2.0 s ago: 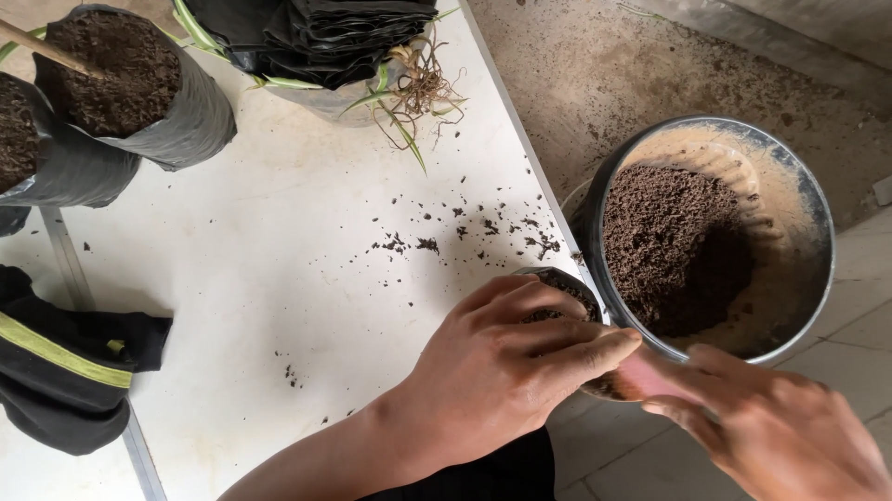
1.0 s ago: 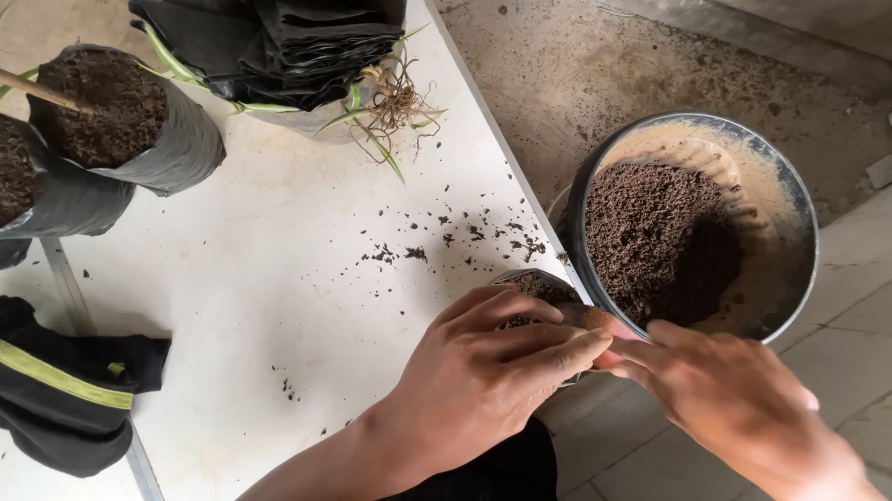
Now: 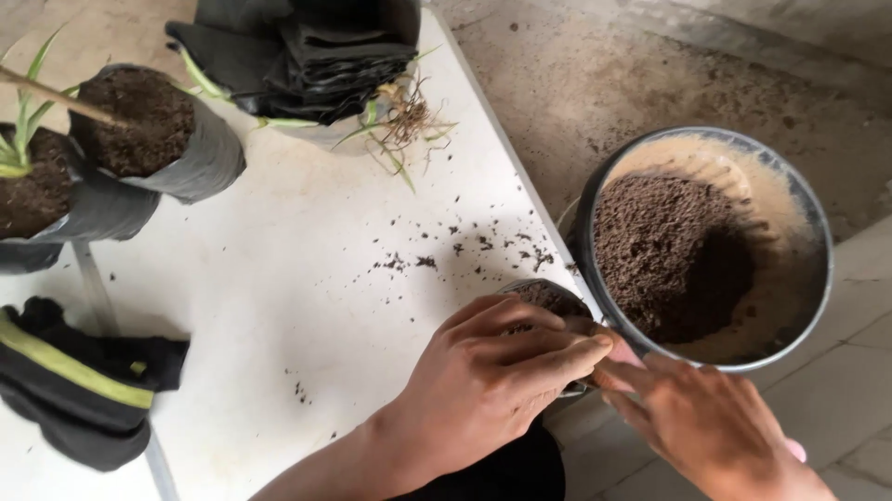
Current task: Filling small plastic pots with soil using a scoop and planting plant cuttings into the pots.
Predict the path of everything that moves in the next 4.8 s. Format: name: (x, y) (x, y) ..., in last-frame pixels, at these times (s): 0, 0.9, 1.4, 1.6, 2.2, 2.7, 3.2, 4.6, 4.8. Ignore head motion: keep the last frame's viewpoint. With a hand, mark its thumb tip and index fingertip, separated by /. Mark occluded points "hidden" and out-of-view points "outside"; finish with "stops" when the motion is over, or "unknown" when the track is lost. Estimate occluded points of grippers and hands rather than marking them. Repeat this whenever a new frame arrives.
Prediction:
pink plastic scoop: (617, 351) (729, 212) (720, 211) (702, 223) (712, 220) (784, 213) (736, 216) (730, 231) (713, 219)
black plastic pot with soil and a stem cutting: (546, 315) (533, 339) stops
left hand: (583, 360)/(605, 344) (715, 478)/(716, 462) (629, 425)/(644, 371) (632, 422)/(650, 363) (648, 419)/(655, 363) (657, 415)/(658, 371) (654, 416)/(657, 377) (627, 406)/(647, 381) (629, 402)/(646, 381)
right hand: (608, 399)/(597, 366) (748, 230)/(747, 208) (722, 224)/(718, 252) (699, 222)/(715, 268) (743, 242)/(729, 256) (792, 258)/(794, 225) (755, 242)/(747, 224) (740, 248)/(732, 270) (717, 237)/(717, 261)

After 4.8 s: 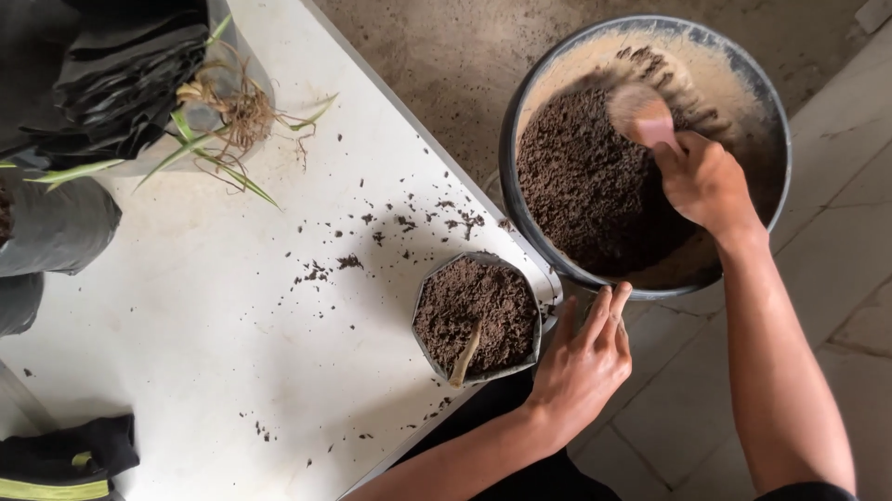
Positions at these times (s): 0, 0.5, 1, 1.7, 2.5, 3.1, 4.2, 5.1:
pink plastic scoop: (651, 127) (549, 183) (587, 162) (658, 76) (678, 94) (651, 125) (582, 193) (595, 174)
right hand: (658, 147)/(665, 173) (569, 188)/(589, 220) (601, 172)/(620, 196) (706, 110)/(674, 68) (719, 140)/(693, 96) (676, 146)/(676, 145) (601, 195)/(600, 190) (612, 167)/(614, 171)

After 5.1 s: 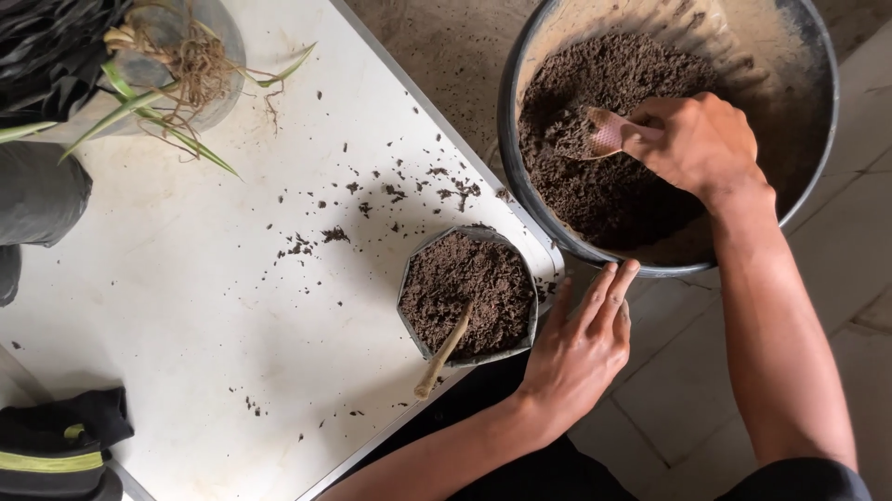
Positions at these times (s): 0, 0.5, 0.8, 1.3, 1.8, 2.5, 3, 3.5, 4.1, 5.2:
pink plastic scoop: (608, 134) (630, 120) (630, 163) (552, 295) (500, 302) (549, 330) (540, 352) (616, 204) (584, 152) (573, 209)
left hand: (613, 331)/(617, 310) (533, 409)/(523, 395) (495, 383)/(481, 370) (468, 375)/(464, 389) (432, 385)/(409, 381) (456, 382)/(421, 347) (432, 376)/(366, 307) (451, 375)/(363, 316) (491, 431)/(477, 434) (373, 358)/(352, 311)
right hand: (628, 125)/(630, 130) (634, 117)/(650, 122) (649, 167)/(657, 153) (613, 302)/(596, 283) (561, 322)/(555, 308) (600, 372)/(576, 304) (591, 383)/(568, 320) (664, 232)/(684, 201) (617, 153)/(582, 136) (619, 226)/(596, 185)

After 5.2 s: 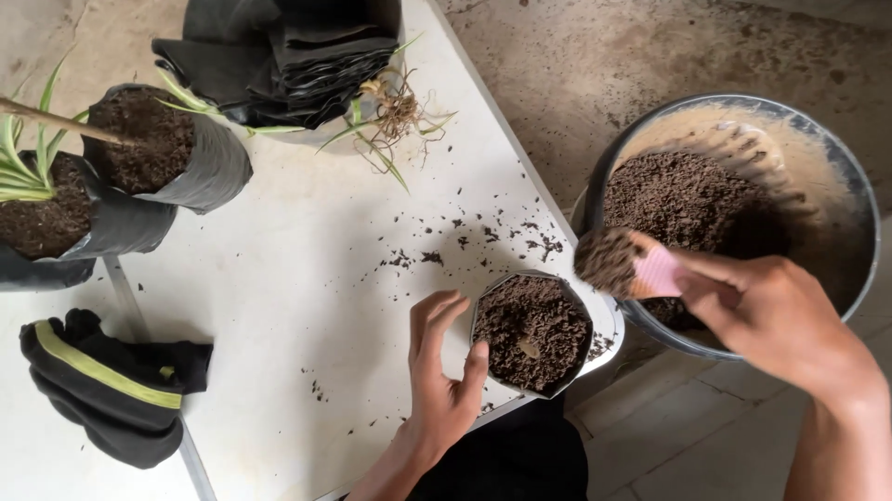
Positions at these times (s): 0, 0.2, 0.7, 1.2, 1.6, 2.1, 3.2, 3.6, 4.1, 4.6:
pink plastic scoop: (649, 269) (563, 309) (576, 308) (696, 209) (660, 199) (647, 242) (580, 304) (597, 329) (562, 308) (562, 296)
left hand: (480, 341)/(468, 302) (485, 340)/(477, 289) (488, 338)/(463, 284) (487, 326)/(459, 270) (584, 223)/(581, 176) (599, 231)/(603, 185) (522, 286)/(527, 243) (511, 316)/(501, 257) (502, 327)/(491, 269) (479, 314)/(484, 273)
right hand: (689, 288)/(671, 253) (627, 325)/(576, 293) (619, 341)/(604, 292) (724, 238)/(727, 212) (672, 222)/(674, 224) (664, 241)/(656, 243) (638, 336)/(604, 292) (637, 355)/(620, 303) (602, 331)/(580, 280) (606, 315)/(571, 274)

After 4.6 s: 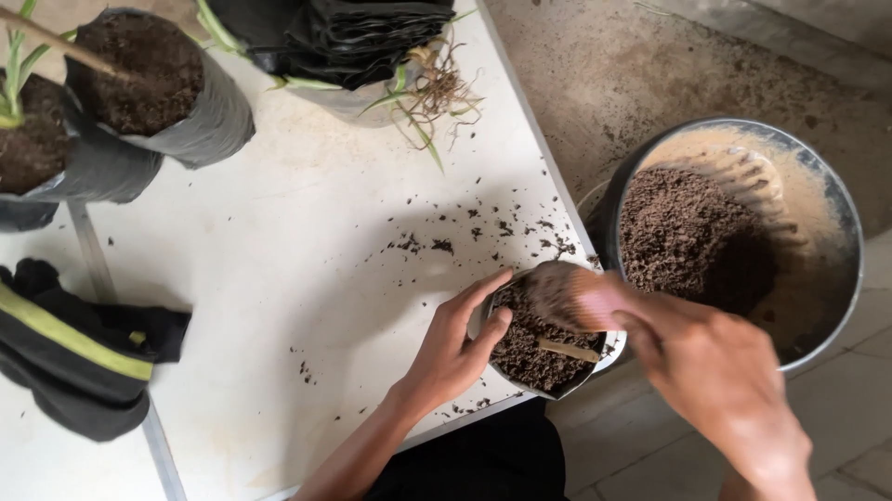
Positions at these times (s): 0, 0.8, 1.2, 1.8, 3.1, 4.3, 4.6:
pink plastic scoop: (592, 301) (646, 322) (695, 257) (667, 259) (642, 319) (597, 302) (634, 311)
left hand: (513, 310)/(513, 268) (528, 335)/(514, 265) (596, 233)/(601, 185) (619, 249)/(619, 202) (548, 318)/(546, 258) (512, 317)/(503, 267) (531, 317)/(509, 261)
right hand: (635, 324)/(605, 279) (690, 346)/(672, 295) (714, 275)/(710, 272) (675, 277)/(667, 254) (683, 354)/(669, 310) (628, 345)/(614, 279) (660, 370)/(642, 301)

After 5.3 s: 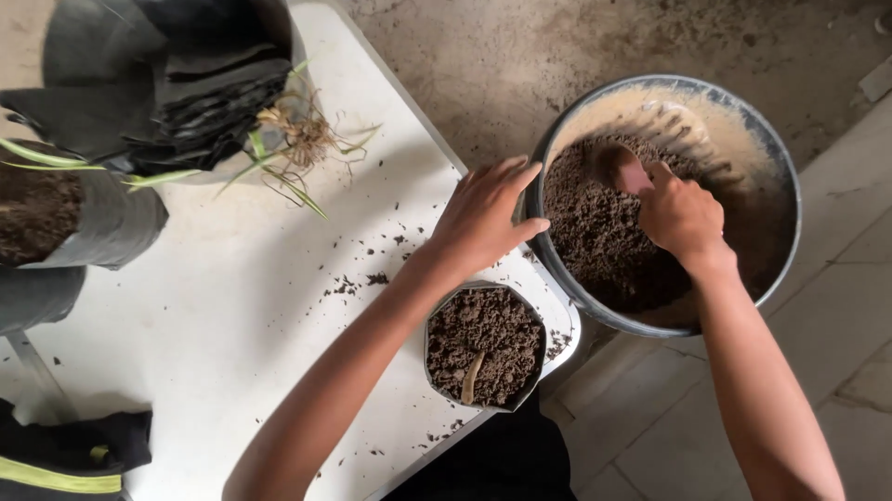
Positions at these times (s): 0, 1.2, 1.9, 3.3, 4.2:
pink plastic scoop: (631, 173) (591, 219) (592, 203) (624, 256) (565, 333)
left hand: (547, 223)/(541, 163) (532, 220)/(538, 174) (532, 216)/(540, 172) (485, 263)/(476, 199) (462, 364)/(461, 312)
right hand: (646, 192)/(650, 177) (615, 223)/(608, 223) (610, 201)/(602, 194) (644, 269)/(638, 238) (613, 371)/(585, 319)

